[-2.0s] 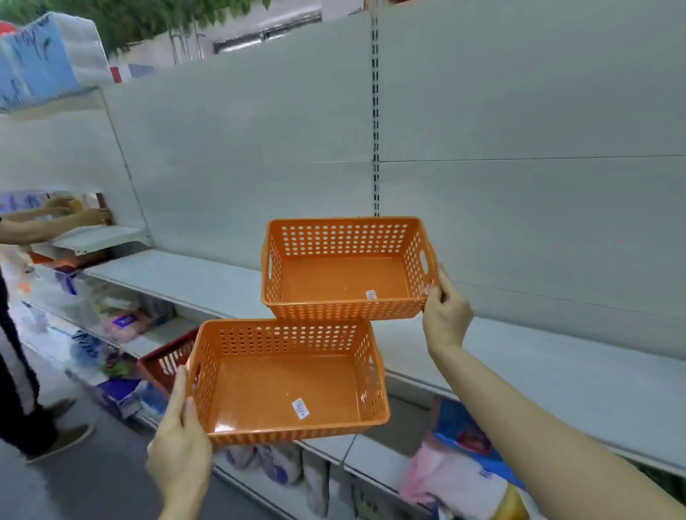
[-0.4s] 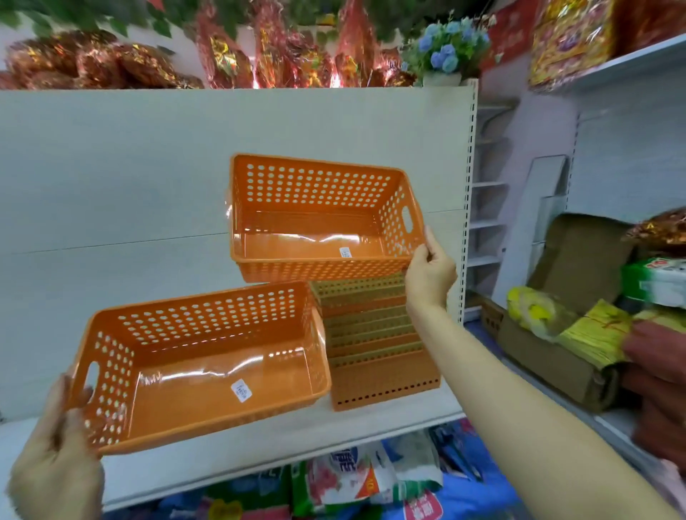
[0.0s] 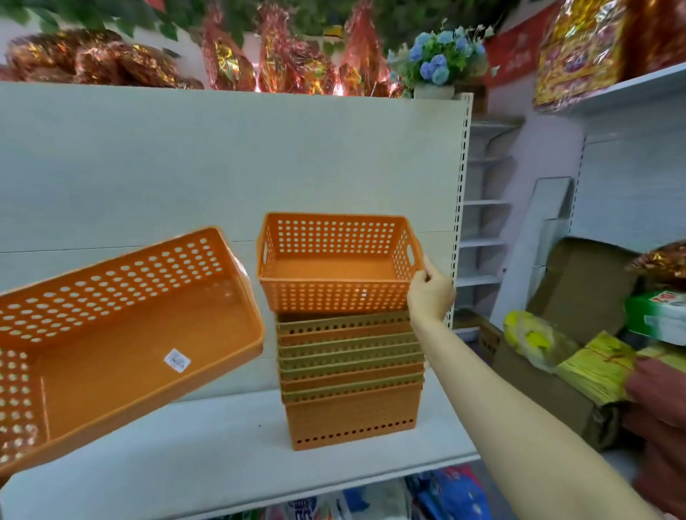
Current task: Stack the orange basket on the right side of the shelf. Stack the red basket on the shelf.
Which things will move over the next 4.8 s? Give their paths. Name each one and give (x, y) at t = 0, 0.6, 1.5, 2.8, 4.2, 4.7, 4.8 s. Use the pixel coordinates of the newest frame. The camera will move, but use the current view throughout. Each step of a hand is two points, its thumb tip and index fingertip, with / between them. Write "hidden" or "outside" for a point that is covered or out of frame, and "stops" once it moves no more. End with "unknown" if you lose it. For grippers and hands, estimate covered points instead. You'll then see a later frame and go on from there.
orange perforated plastic basket: hidden hidden (351, 286) (311, 305) stops

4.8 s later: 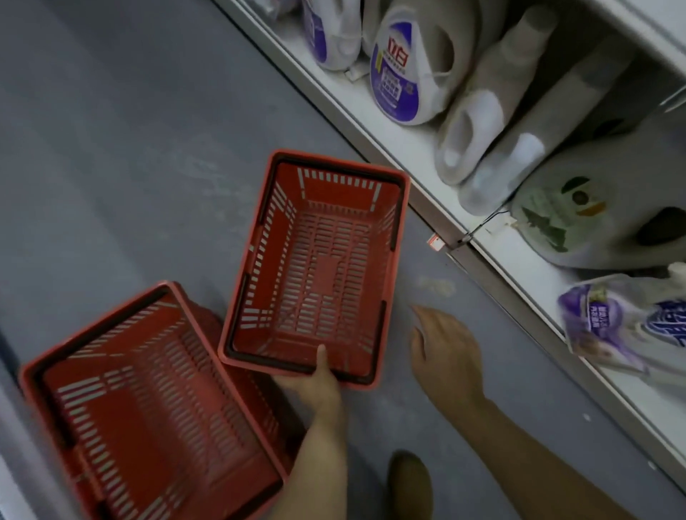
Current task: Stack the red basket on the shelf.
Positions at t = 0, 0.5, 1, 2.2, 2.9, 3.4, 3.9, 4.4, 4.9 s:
red shopping basket with black handles: (318, 268) (319, 271) (345, 292) (624, 519) hidden hidden hidden hidden hidden
left hand: (326, 343)/(278, 365) (296, 353)/(253, 348) (261, 303)/(229, 277) (104, 458)/outside unknown
right hand: (419, 327)/(417, 311) (436, 307)/(433, 290) (454, 305)/(464, 277) unknown

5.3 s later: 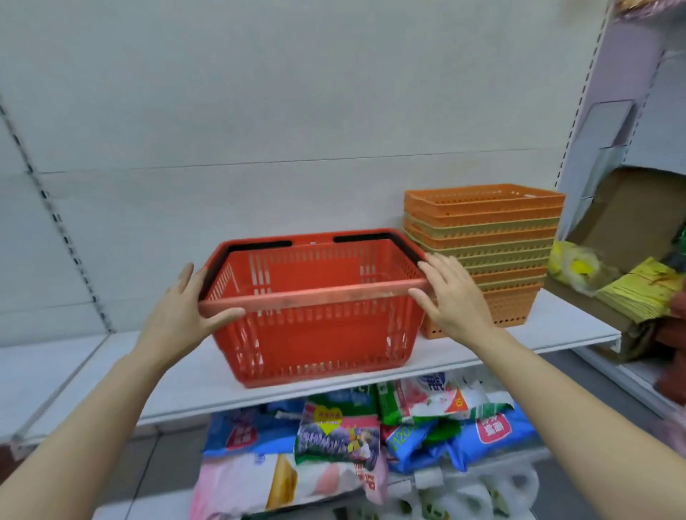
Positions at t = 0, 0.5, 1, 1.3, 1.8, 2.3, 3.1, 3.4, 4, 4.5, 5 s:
red shopping basket with black handles: (316, 309) (323, 331) stops
red shopping basket with black handles: outside outside outside outside outside outside outside outside outside outside (25, 229)
left hand: (246, 310)/(209, 266) outside unknown
right hand: (410, 286)/(422, 267) (297, 515)/(300, 451) outside outside outside outside outside outside outside outside/(244, 477) (350, 227)/(372, 160)

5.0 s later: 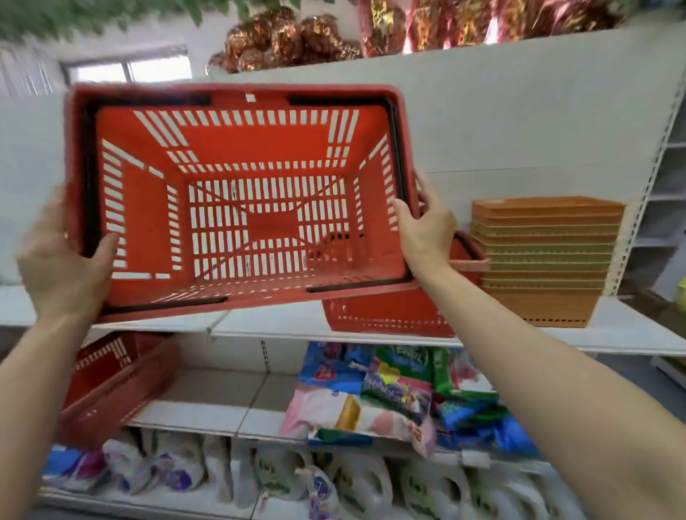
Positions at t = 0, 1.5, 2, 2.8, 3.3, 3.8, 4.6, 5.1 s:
red shopping basket with black handles: (247, 204) (386, 248) (388, 255) (401, 240) stops
red shopping basket with black handles: (113, 381) (113, 381) (113, 381) (113, 381) (113, 381) (113, 381) (83, 375) (78, 393)
left hand: (120, 240)/(93, 225) (316, 228)/(310, 222) (351, 257)/(343, 249) (269, 345)/(258, 315) (138, 409)/(121, 383) (61, 437)/(46, 417) (66, 405)/(30, 404) (2, 440)/outside
right hand: (395, 198)/(410, 168) (469, 216)/(478, 216) (458, 254)/(469, 241) (369, 315)/(372, 295) (238, 381)/(244, 364) (142, 390)/(150, 376) (127, 375)/(134, 367) (140, 366)/(155, 357)

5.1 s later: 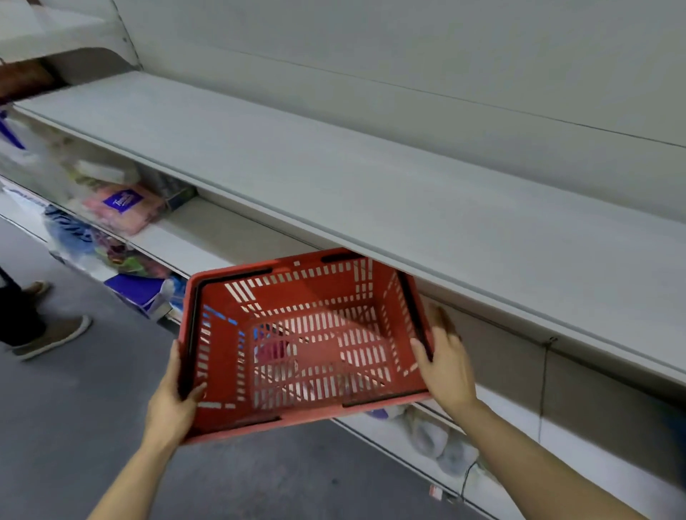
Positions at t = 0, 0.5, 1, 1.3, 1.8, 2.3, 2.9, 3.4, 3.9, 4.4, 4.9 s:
red shopping basket with black handles: (304, 343) (318, 382) outside outside hidden hidden hidden hidden hidden hidden hidden
left hand: (203, 384)/(177, 338) (190, 427)/(164, 376) outside outside unknown
right hand: (416, 336)/(428, 313) (454, 387)/(452, 341) outside outside unknown

